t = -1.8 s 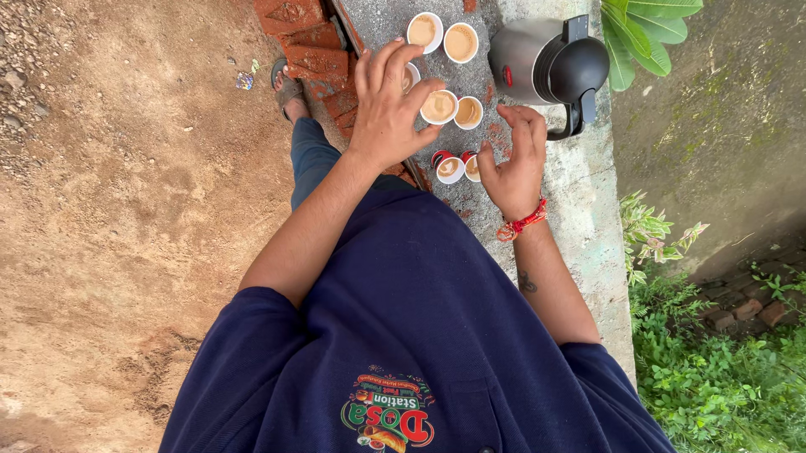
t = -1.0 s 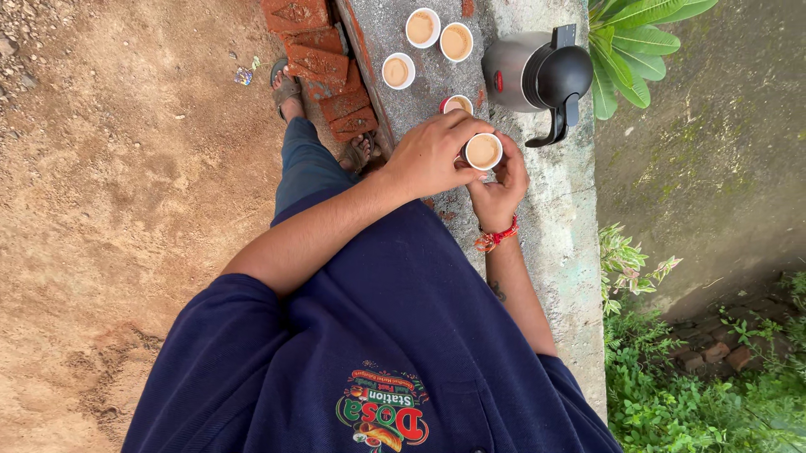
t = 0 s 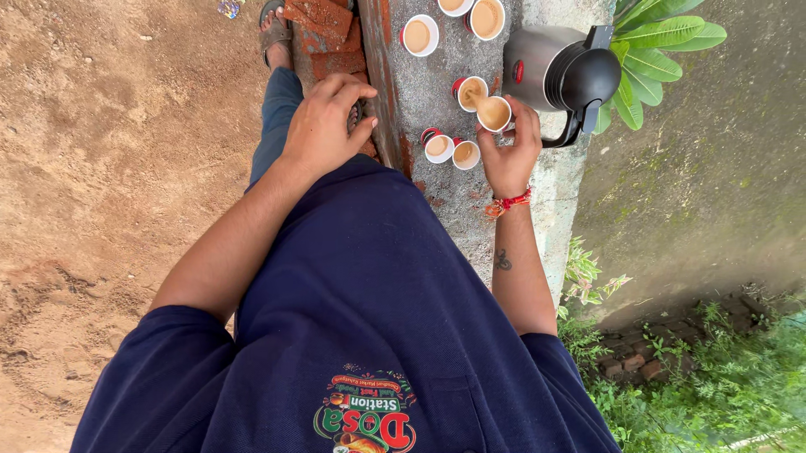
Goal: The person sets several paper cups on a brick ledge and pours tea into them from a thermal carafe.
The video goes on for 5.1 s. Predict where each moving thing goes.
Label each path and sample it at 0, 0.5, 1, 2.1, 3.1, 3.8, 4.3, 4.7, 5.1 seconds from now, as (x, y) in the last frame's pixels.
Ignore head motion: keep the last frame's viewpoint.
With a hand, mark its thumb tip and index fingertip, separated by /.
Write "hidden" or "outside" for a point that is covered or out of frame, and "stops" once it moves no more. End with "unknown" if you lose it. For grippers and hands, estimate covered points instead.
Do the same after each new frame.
red paper cup of tea: (494, 113) (505, 134) (493, 156) (528, 149) (440, 122) (457, 107) stops
larger red paper cup of tea: (418, 35) (418, 35) (418, 35) (418, 35) (418, 35) (418, 35) (418, 35) (442, 54) (439, 53)
steel thermal carafe with black lid: (562, 70) (562, 70) (562, 70) (562, 70) (562, 70) (562, 70) (562, 70) (577, 78) (576, 79)
left hand: (370, 122)/(369, 94) (375, 119)/(377, 94) (380, 122)/(382, 98) (446, 141)/(456, 113) (438, 144)/(439, 97) (457, 128)/(456, 85) (430, 107)/(411, 81) (424, 85)/(432, 25) (425, 75)/(431, 26)
right hand: (482, 125)/(505, 98) (487, 141)/(516, 118) (487, 167)/(502, 143) (505, 157)/(540, 136) (427, 141)/(449, 101) (501, 155)/(539, 129) (593, 135)/(632, 137) (620, 136)/(577, 132) (617, 136)/(574, 142)

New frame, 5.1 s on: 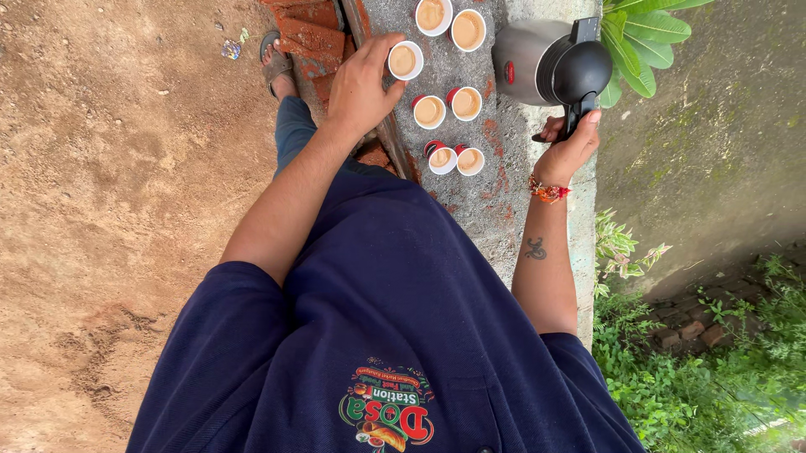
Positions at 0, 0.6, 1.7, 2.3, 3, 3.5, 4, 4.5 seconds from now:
larger red paper cup of tea: (404, 60) (389, 52) (408, 67) (426, 61) (442, 53) (446, 51) (451, 48) (455, 46)
steel thermal carafe with black lid: (552, 65) (551, 68) (425, 92) (405, 76) (392, 72) (398, 70) stops
left hand: (401, 83)/(399, 36) (400, 76)/(391, 29) (438, 86)/(445, 34) (458, 81)/(456, 31) (464, 76)/(462, 21) (466, 72)/(461, 19) (465, 68)/(465, 15) (467, 67)/(465, 12)
right hand: (601, 116)/(561, 127) (619, 114)/(584, 123) (503, 62)/(557, 74) (473, 44)/(526, 33) (463, 38)/(516, 22) (467, 30)/(528, 16) (474, 34)/(537, 19) (471, 36)/(532, 20)

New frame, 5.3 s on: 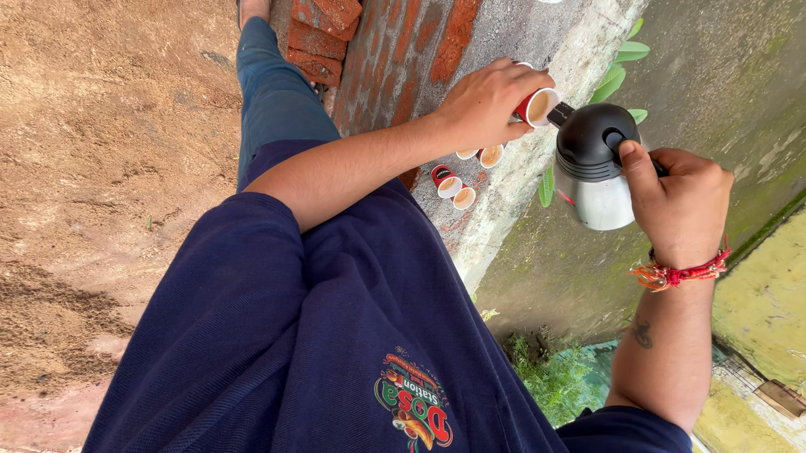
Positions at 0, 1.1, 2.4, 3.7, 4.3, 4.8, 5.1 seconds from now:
larger red paper cup of tea: (538, 107) (470, 113) (508, 60) stops
steel thermal carafe with black lid: (597, 164) (565, 148) (573, 151) (574, 165) (563, 194) (545, 221) (534, 229)
left hand: (526, 130)/(548, 84) (455, 128)/(479, 79) (398, 119)/(389, 74) (350, 107)/(352, 79) (346, 99)/(352, 71) stops
right hand: (631, 151)/(642, 168) (568, 116)/(597, 143) (567, 109)/(601, 130) (639, 162)/(608, 188) (610, 208)/(583, 229) (568, 222)/(566, 237) (548, 224)/(551, 241)

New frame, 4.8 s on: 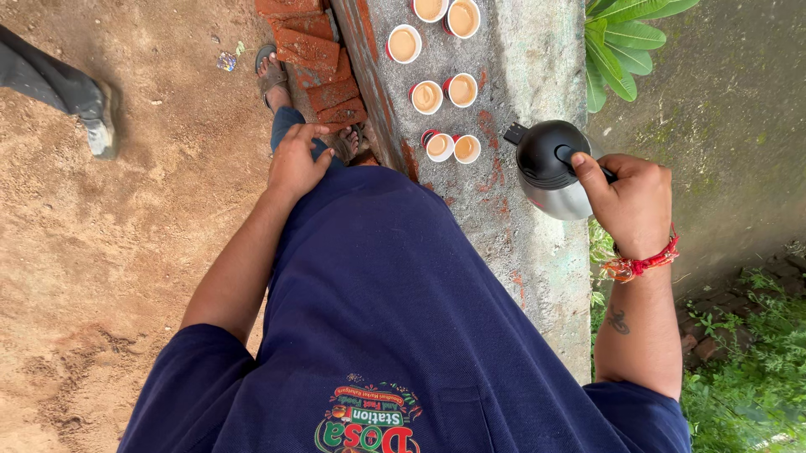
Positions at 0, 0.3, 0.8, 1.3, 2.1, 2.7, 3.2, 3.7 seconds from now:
steel thermal carafe with black lid: (555, 169) (545, 183) (521, 198) (523, 199) (526, 201) (522, 204) (509, 227) (522, 229)
left hand: (332, 152)/(324, 129) (331, 150)/(325, 127) (334, 155)/(328, 134) (337, 155)/(329, 137) (341, 155)/(332, 138) (333, 154)/(325, 137) outside outside
right hand: (577, 158)/(594, 173) (553, 172)/(576, 186) (518, 176)/(546, 198) (514, 179)/(548, 197) (512, 175)/(549, 190) (515, 181)/(547, 198) (557, 225)/(541, 247) (571, 286)/(546, 285)

